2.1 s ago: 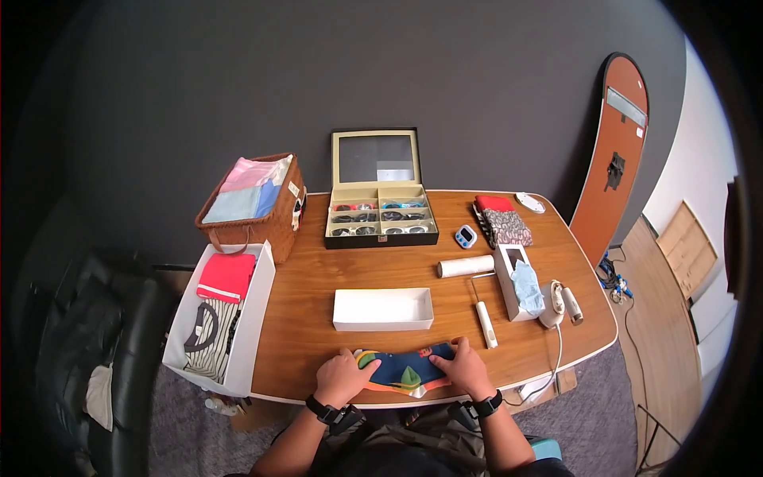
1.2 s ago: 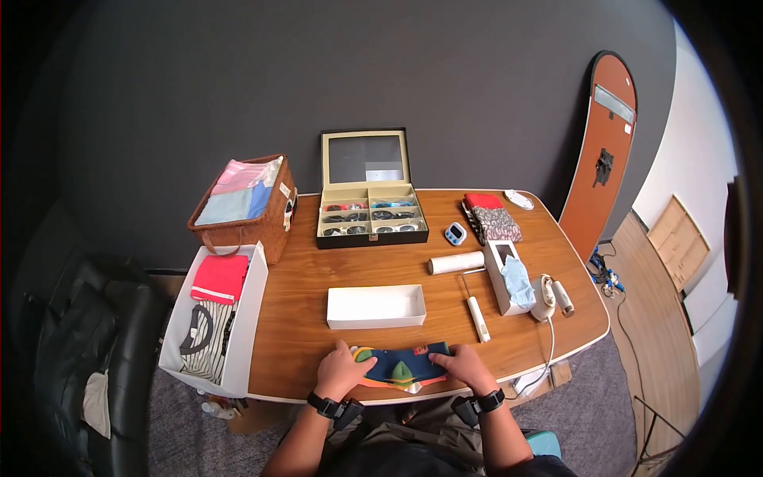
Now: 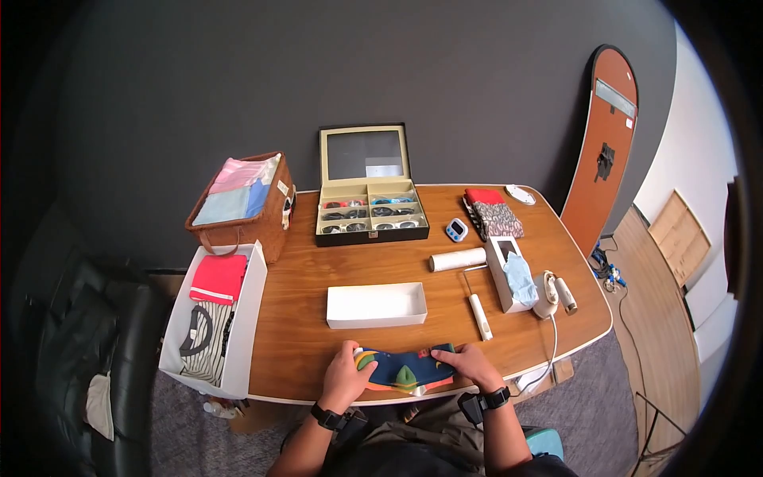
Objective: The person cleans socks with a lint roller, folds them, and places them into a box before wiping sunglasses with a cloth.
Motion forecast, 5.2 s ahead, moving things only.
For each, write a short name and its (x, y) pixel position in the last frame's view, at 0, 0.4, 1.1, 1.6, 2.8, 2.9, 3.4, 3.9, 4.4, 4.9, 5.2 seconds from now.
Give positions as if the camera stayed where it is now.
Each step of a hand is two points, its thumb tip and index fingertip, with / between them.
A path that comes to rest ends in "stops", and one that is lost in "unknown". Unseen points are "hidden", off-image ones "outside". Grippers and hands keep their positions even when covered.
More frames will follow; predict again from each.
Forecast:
stack of colorful patterned socks: (404, 368) (406, 361) (374, 298) (378, 305) (377, 304) (376, 304) (367, 316) (367, 316) hidden hidden hidden
white rectangular box base: (377, 305) (377, 305) (377, 305) (377, 305) (377, 305) (377, 305) (370, 315) (360, 324) (353, 337) (353, 337) hidden
white box lid with window: (509, 273) (509, 273) hidden hidden hidden hidden (508, 265) (499, 246) (345, 312) (351, 315) (351, 318)
light blue cleaning cloth: (520, 278) (520, 278) (520, 278) (520, 278) (520, 278) (520, 278) (525, 278) (511, 251) (359, 304) (362, 308) (361, 311)
left hand: (374, 362)/(356, 347) (370, 356)/(352, 342) (341, 294)/(330, 278) (348, 302)/(345, 285) (371, 318)/(359, 299) (370, 318)/(360, 299) (364, 333)/(351, 328) (354, 345)/(344, 339) (285, 310)/(292, 302) (330, 315)/(319, 292) (337, 320)/(324, 295)
right hand: (434, 354)/(438, 358) (437, 350)/(440, 344) (406, 286)/(413, 267) (404, 297)/(405, 286) (381, 316)/(395, 297) (380, 315)/(394, 294) (486, 283)/(500, 263) (496, 274)/(516, 247) (380, 333)/(358, 296) (382, 339)/(358, 304) (377, 345)/(360, 306)

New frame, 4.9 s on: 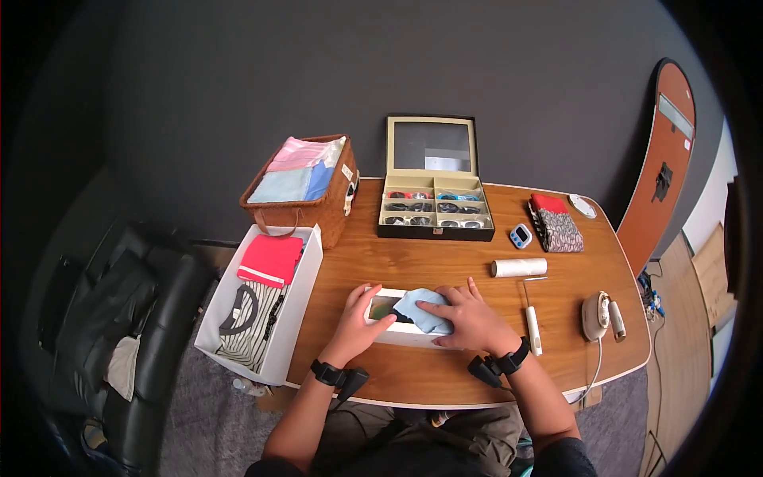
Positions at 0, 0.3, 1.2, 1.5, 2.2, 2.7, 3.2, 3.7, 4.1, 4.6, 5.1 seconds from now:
white box lid with window: (412, 317) (410, 320) (419, 325) (395, 310) (337, 280) (327, 278) (327, 277) (353, 292) (429, 366) (459, 330) (517, 183)
light blue cleaning cloth: (423, 310) (422, 312) (462, 312) (502, 320) (578, 332) stops
left hand: (388, 313)/(379, 287) (393, 318)/(383, 290) (397, 337)/(377, 298) (391, 345)/(356, 311) (353, 300)/(350, 271) (342, 295)/(337, 266) (344, 292)/(327, 268) (368, 317)/(359, 284) (401, 386)/(433, 351) (390, 355)/(370, 320) (391, 359)/(379, 334)
right hand: (438, 344)/(419, 305) (430, 349)/(420, 306) (480, 308)/(476, 312) (577, 302)/(580, 299) (470, 361)/(475, 340) (472, 360)/(477, 341) (472, 359)/(478, 341) (474, 358)/(478, 342) (462, 392)/(470, 348) (484, 378)/(505, 340) (521, 204)/(545, 193)

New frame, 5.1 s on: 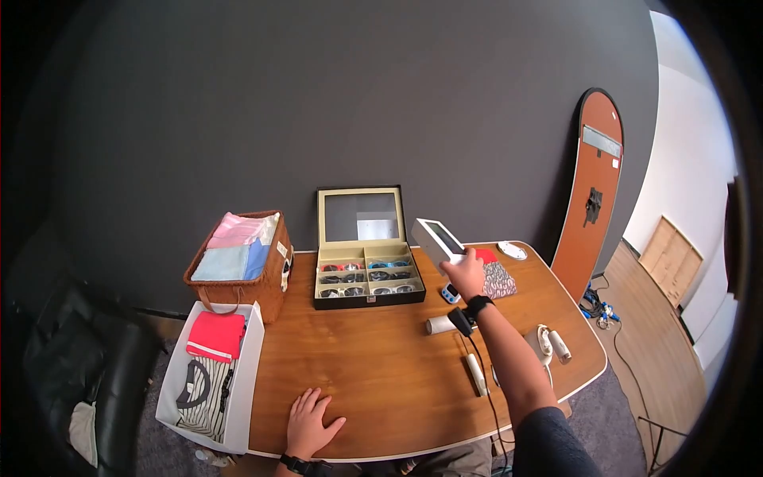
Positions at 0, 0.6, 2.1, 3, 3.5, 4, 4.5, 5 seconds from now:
white box lid with window: (442, 244) (442, 254) (434, 256) stops
left hand: (343, 420)/(328, 399) (342, 419)/(327, 398) (343, 421)/(328, 400) (353, 398)/(345, 382) (352, 376)/(347, 366) (352, 376)/(348, 367) (339, 288)/(338, 287) (338, 284)/(337, 285)
right hand: (446, 265)/(469, 251) (437, 264)/(458, 254) (413, 289)/(421, 269) (390, 361)/(398, 368) stops

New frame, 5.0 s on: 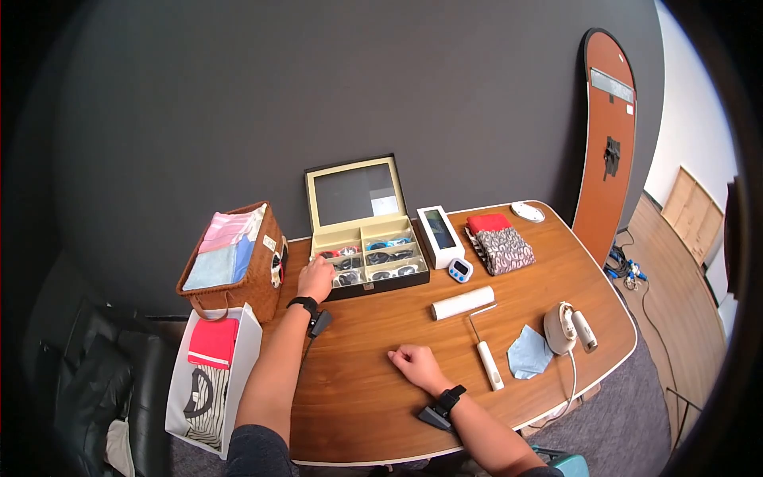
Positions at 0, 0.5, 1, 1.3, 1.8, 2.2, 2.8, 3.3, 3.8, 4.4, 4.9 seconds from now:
white sunglasses in plastic sleeve with sticker: (341, 280) (349, 353) (348, 356) (348, 356) (343, 360) stops
white sunglasses in plastic sleeve: (393, 273) (393, 273) (393, 273) (388, 274) (377, 295) (404, 362) stops
black sunglasses in plastic sleeve: (390, 256) (390, 256) (390, 256) (390, 256) (390, 256) (390, 256) (382, 244) (393, 239) (400, 238) (402, 248) (376, 239)
blue sunglasses in plastic sleeve: (387, 243) (387, 243) (387, 243) (387, 243) (387, 243) (387, 243) (387, 243) (387, 243) (387, 243) (385, 250) (370, 249)
left hand: (330, 274)/(329, 274) (337, 343)/(335, 342) (340, 358)/(335, 347) (338, 357)/(336, 352) (330, 353)/(330, 352) stops
right hand: (390, 353)/(399, 360) (391, 354)/(399, 361) (387, 288)/(387, 285) (394, 269)/(393, 267) (394, 283)/(395, 283) (393, 299)/(396, 298) (393, 239)/(391, 241) (401, 229)/(403, 226) (409, 225)/(412, 225) (412, 239)/(417, 235) (383, 229)/(387, 228)

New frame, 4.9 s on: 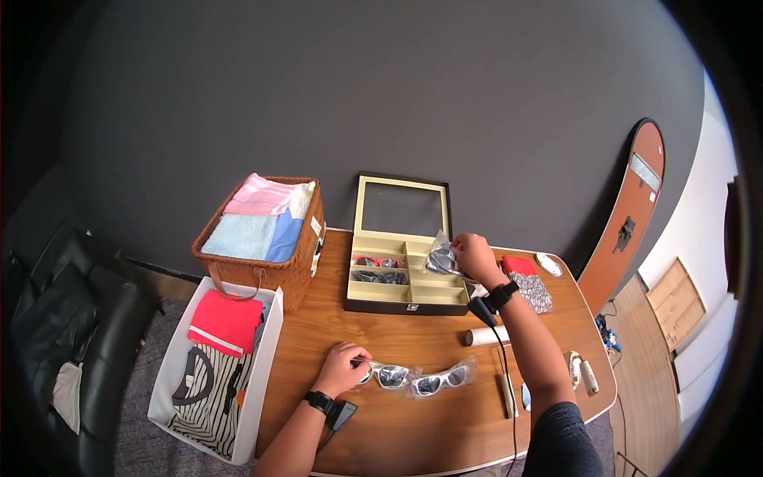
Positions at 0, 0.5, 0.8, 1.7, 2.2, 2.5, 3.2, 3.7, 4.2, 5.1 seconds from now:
white sunglasses in plastic sleeve with sticker: (377, 374) (377, 376) (378, 377) (378, 377) (378, 377) (378, 377) (377, 374) (356, 382) stops
black sunglasses in plastic sleeve: (441, 256) (435, 361) (441, 356) stops
blue sunglasses in plastic sleeve: (436, 265) (394, 365) stops
red sunglasses in plastic sleeve: (378, 262) (378, 262) (378, 262) (365, 260) (366, 253) (395, 260) (465, 387) (468, 383) (474, 378) (474, 378)
black sunglasses: (379, 277) (379, 277) (379, 277) (370, 275) (365, 269) (392, 281) (466, 412) (468, 415) (450, 427) (414, 432)
clear plastic sleeve: hidden hidden hidden hidden hidden hidden (460, 410) (460, 411) (441, 425) (410, 430)
left hand: (367, 362)/(366, 358) (368, 361)/(367, 358) (368, 361)/(367, 357) (369, 361)/(367, 358) (370, 362)/(367, 358) (370, 362)/(367, 358) (375, 363)/(368, 358) (340, 391)/(320, 366) (345, 420)/(333, 399) (373, 434)/(368, 433)
right hand: (452, 249)/(454, 248) (444, 346)/(445, 344) (433, 330)/(436, 329) (373, 265)/(376, 264) (378, 257)/(379, 255) (409, 268)/(411, 266) (480, 401)/(482, 397) (479, 401)/(486, 387) (456, 431)/(466, 401) (447, 429)/(443, 424)

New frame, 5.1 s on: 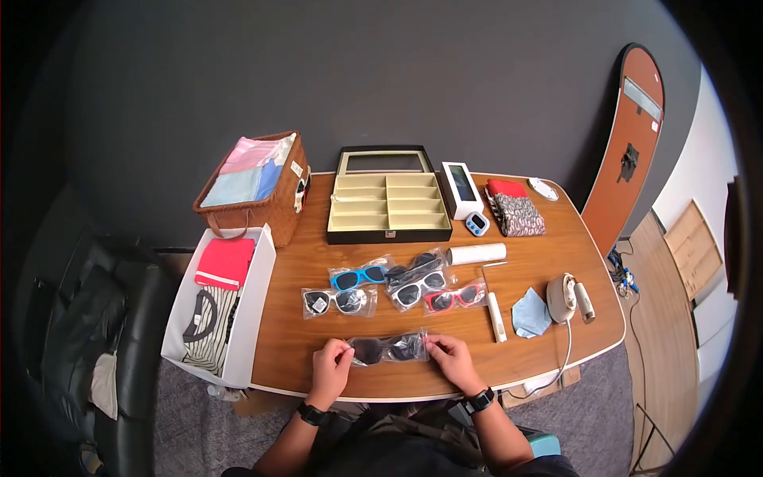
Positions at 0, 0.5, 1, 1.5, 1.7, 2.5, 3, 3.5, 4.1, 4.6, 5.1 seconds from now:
white lint roller: (482, 267) (482, 267) (486, 265) (609, 216) (597, 249) (575, 265) stops
red sunglasses in plastic sleeve: (455, 297) (455, 297) (455, 297) (455, 297) (455, 297) (455, 297) (455, 297) (455, 297) (453, 299) (408, 315) (381, 353)
black sunglasses: (387, 348) (383, 345) (402, 349) (407, 351) (407, 354) (395, 350) (378, 352) (410, 345) (436, 338) stops
clear plastic sleeve: (389, 348) (388, 345) (390, 350) (392, 351) (393, 352) (392, 349) (388, 349) (375, 348) (345, 344) stops
left hand: (353, 352)/(348, 351) (348, 350)/(348, 337) (350, 351)/(353, 342) (351, 353)/(354, 344) (351, 353)/(354, 344) (353, 342)/(352, 334) (353, 346)/(352, 335) (340, 345)/(338, 332) (372, 370)/(366, 342) (366, 346)/(368, 331) (347, 347)/(360, 346)
right hand: (426, 348)/(422, 343) (430, 346)/(429, 334) (496, 308)/(501, 305) (612, 272)/(613, 269) (601, 285)/(603, 284) (547, 313)/(547, 299) (423, 346)/(419, 333) (454, 340)/(450, 331) (479, 291)/(485, 292) (449, 305)/(449, 313) (415, 347)/(411, 336)

